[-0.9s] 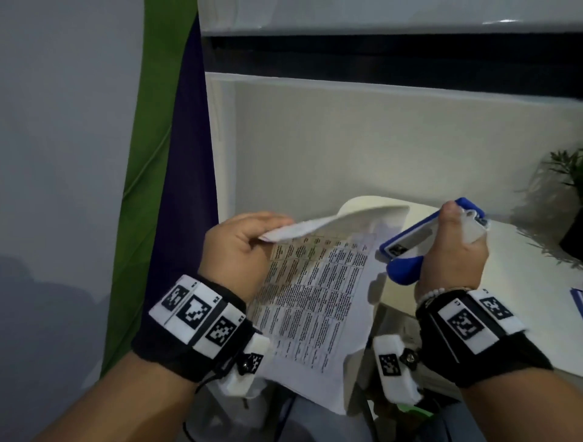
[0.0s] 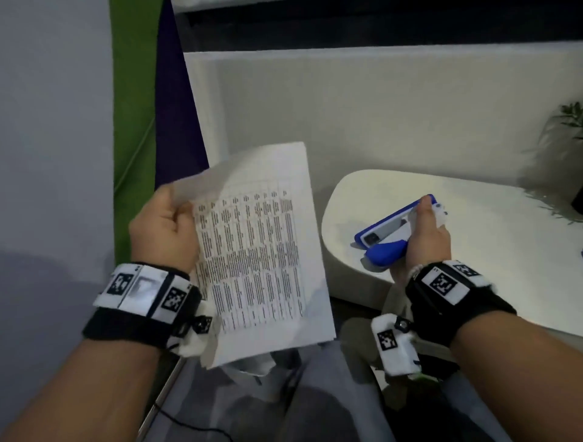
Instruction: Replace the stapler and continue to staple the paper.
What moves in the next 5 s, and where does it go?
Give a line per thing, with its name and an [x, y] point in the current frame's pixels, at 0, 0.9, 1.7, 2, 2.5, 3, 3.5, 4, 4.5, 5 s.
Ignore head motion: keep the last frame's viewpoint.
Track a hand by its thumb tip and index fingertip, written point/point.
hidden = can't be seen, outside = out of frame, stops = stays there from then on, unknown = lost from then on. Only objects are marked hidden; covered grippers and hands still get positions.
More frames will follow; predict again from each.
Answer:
printed paper sheets: [255, 255] [171, 249] [220, 292] [217, 284] [243, 328] hidden hidden hidden hidden hidden
blue and white stapler: [399, 233] [397, 235] [395, 235] [397, 234] [395, 235] [419, 250] [544, 255] outside outside outside
left hand: [180, 204]/[187, 192] [115, 227]/[118, 211] [212, 312]/[202, 307] [203, 290]/[200, 286] [247, 330]/[225, 308] [453, 296]/[418, 231] [566, 244]/[540, 260] outside/[574, 244] outside outside
right hand: [422, 192]/[407, 205] [415, 200]/[405, 210] [414, 200]/[406, 210] [412, 200]/[404, 211] [409, 200]/[399, 210] [410, 229]/[410, 230] outside outside outside outside

